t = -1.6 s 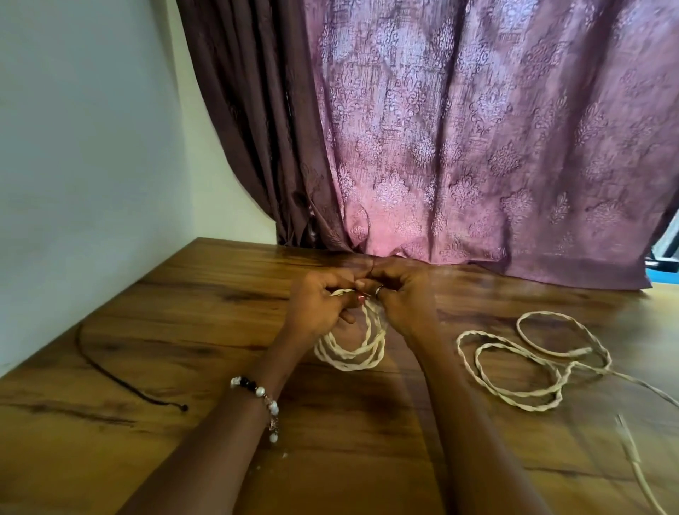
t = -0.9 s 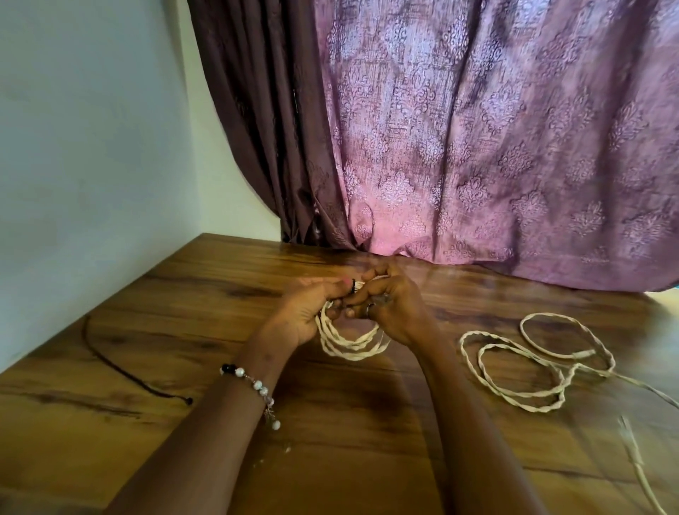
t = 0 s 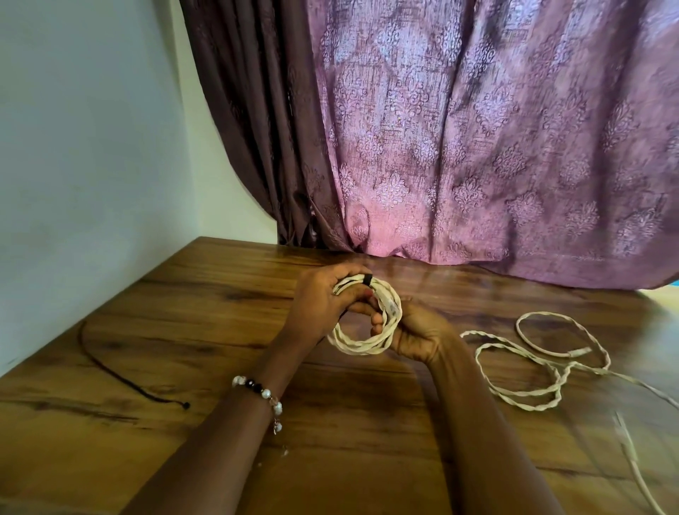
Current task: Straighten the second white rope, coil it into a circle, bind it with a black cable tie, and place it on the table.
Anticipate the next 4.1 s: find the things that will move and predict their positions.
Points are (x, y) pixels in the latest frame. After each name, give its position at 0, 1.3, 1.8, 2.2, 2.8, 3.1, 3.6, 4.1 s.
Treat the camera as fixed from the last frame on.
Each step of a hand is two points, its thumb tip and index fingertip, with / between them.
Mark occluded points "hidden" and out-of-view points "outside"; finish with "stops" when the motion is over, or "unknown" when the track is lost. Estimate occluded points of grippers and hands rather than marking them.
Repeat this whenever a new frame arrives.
white twisted rope: (365, 315) (357, 322) (358, 317) (351, 326) (367, 317) (368, 320) (368, 326) (365, 319)
black cable tie: (367, 279) (365, 283) (353, 280) (358, 280) (366, 280) (369, 282) (375, 289) (366, 283)
left hand: (369, 287)/(369, 270) (370, 292)/(373, 273) (348, 293)/(357, 280) (359, 285)/(356, 289) (364, 284)/(368, 268) (373, 287)/(372, 268) (378, 296)/(373, 285) (370, 295)/(370, 276)
right hand: (372, 305)/(358, 299) (371, 285)/(369, 273) unknown

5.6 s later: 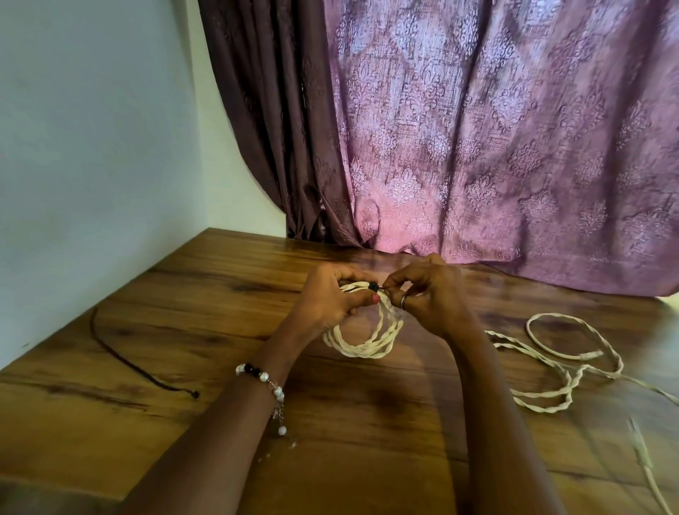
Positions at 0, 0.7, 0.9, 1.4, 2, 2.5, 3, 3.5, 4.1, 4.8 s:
right hand: (395, 300)/(386, 289) (391, 295)/(383, 288) (397, 295)/(384, 291) (405, 294)/(385, 288) (402, 287)/(382, 287) (400, 290)/(381, 286) (400, 289)/(380, 289) (400, 294)/(394, 266) (385, 292)/(388, 277) (395, 291)/(388, 294)

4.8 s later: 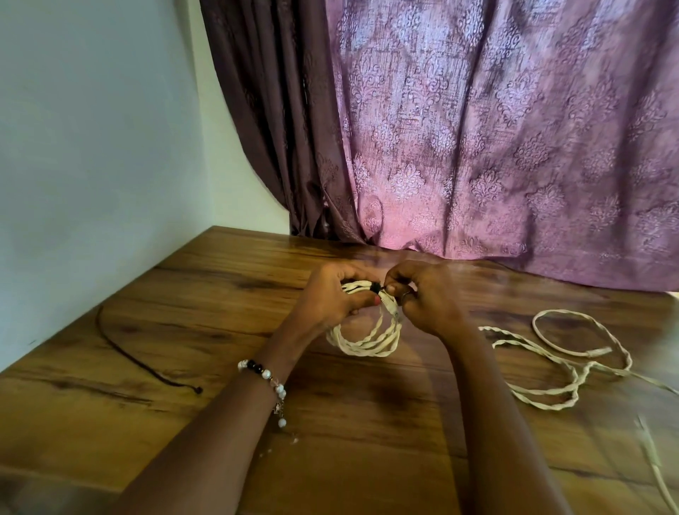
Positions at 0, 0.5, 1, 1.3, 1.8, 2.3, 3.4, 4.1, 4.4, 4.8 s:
white twisted rope: (365, 320) (361, 321) (360, 325) (362, 323) (362, 325) (365, 319) (364, 318) (363, 324) (370, 312) (371, 305)
black cable tie: (376, 287) (372, 286) (369, 289) (371, 286) (371, 290) (372, 284) (372, 284) (372, 288) (370, 279) (372, 271)
left hand: (380, 300)/(379, 283) (378, 300)/(379, 284) (376, 300)/(376, 287) (376, 297)/(374, 284) (378, 301)/(377, 286) (379, 297)/(380, 280) (378, 297)/(367, 275) (377, 300)/(371, 281) (371, 290)/(369, 271) (366, 279)/(365, 266)
right hand: (398, 287)/(390, 291) (390, 288)/(387, 289) (380, 301)/(380, 287) (385, 285)/(382, 287) (389, 293)/(382, 292) (382, 286)/(380, 282) (386, 283)/(383, 282) (388, 287)/(383, 289) (386, 277)/(379, 275) (384, 288)/(378, 277)

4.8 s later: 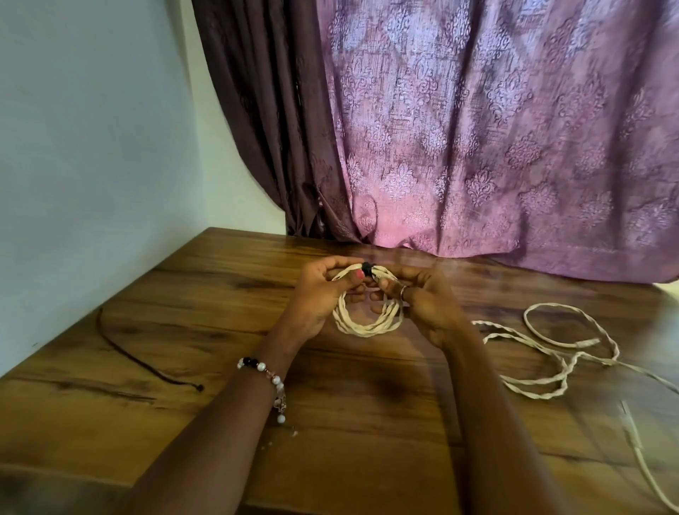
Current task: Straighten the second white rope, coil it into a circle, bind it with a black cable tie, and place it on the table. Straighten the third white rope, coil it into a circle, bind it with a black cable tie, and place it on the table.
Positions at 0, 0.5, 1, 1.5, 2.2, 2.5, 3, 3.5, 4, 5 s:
white twisted rope: (367, 302) (438, 310) outside outside outside stops
black cable tie: (367, 269) (428, 272) outside outside outside stops
white twisted rope: (553, 353) (553, 353) (553, 353) (553, 353) (563, 365) (524, 347) (466, 327) (412, 311) (467, 301) (420, 298)
left hand: (361, 277)/(361, 264) (427, 280)/(437, 285) outside outside (567, 329)/(586, 324) (471, 311)/(481, 310) (429, 311)/(425, 290) (367, 264)/(346, 237) (421, 378)/(430, 339) (350, 238)/(374, 221)
right hand: (379, 285)/(373, 274) (474, 283)/(457, 289) outside outside outside/(667, 379) (520, 367)/(535, 344) (446, 305)/(451, 302) (441, 302)/(444, 312) (480, 299)/(488, 287) (434, 302)/(426, 290)

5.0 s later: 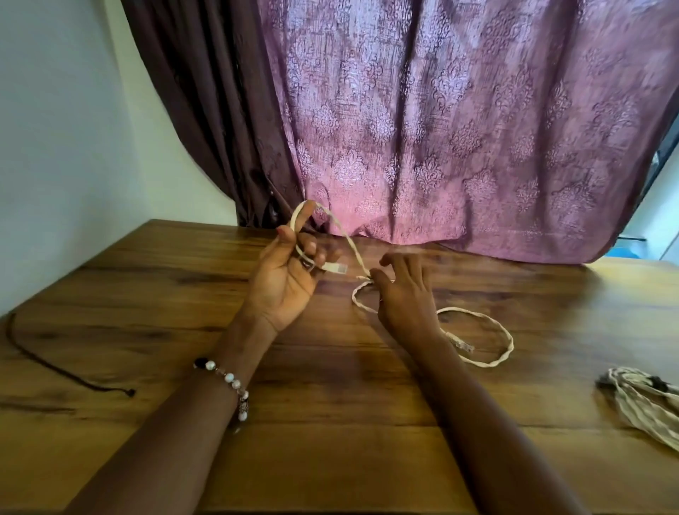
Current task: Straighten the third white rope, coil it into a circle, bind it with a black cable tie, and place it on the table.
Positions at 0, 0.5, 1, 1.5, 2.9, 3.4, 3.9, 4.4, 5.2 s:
white twisted rope: (371, 285) (348, 320) (392, 292) (389, 282) (362, 274) (346, 281) (375, 289) (357, 284) (347, 266)
left hand: (293, 226)/(319, 208) (323, 245)/(320, 216) (335, 263)/(334, 246) (260, 226)/(270, 244) (282, 229)/(290, 246) (246, 226)/(263, 235) (332, 256)/(348, 297) (291, 229)/(298, 251) (239, 222)/(256, 234)
right hand: (383, 289)/(376, 277) (338, 296)/(341, 284) (412, 261)/(426, 260) (407, 288)/(429, 264) (373, 283)/(364, 269) (342, 308)/(323, 303) (378, 268)/(381, 269) (361, 296)/(366, 293) (376, 284)/(372, 295)

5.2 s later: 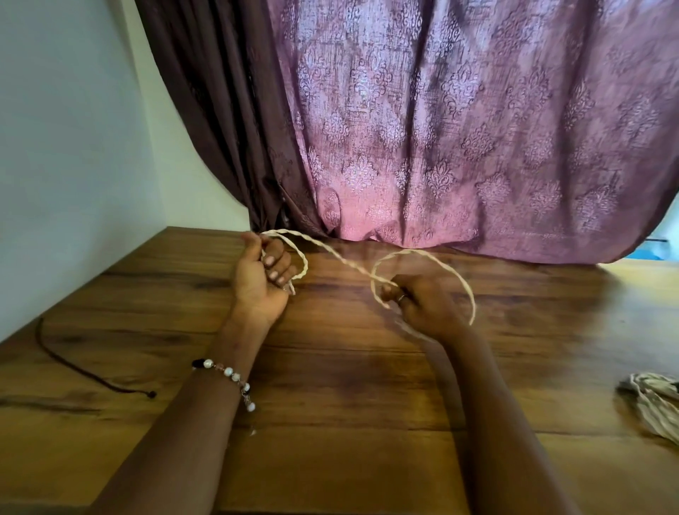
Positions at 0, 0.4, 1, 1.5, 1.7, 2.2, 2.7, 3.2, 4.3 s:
white twisted rope: (359, 270) (336, 299) (366, 290) (361, 276) (355, 273) (330, 262) (350, 275) (337, 275) (353, 294)
left hand: (254, 228)/(270, 240) (321, 248)/(335, 268) (355, 295)/(343, 296) (251, 233)/(255, 253) (237, 235)/(245, 254) (292, 241)/(295, 274) (317, 245)/(325, 266) (287, 235)/(297, 255) (344, 258)/(354, 292)
right hand: (388, 288)/(384, 299) (348, 291)/(351, 301) (396, 296)/(401, 282) (416, 305)/(453, 293) (409, 308)/(438, 281) (359, 256)/(369, 243) (396, 252)/(387, 240) (396, 280)/(384, 264) (362, 281)/(377, 279)

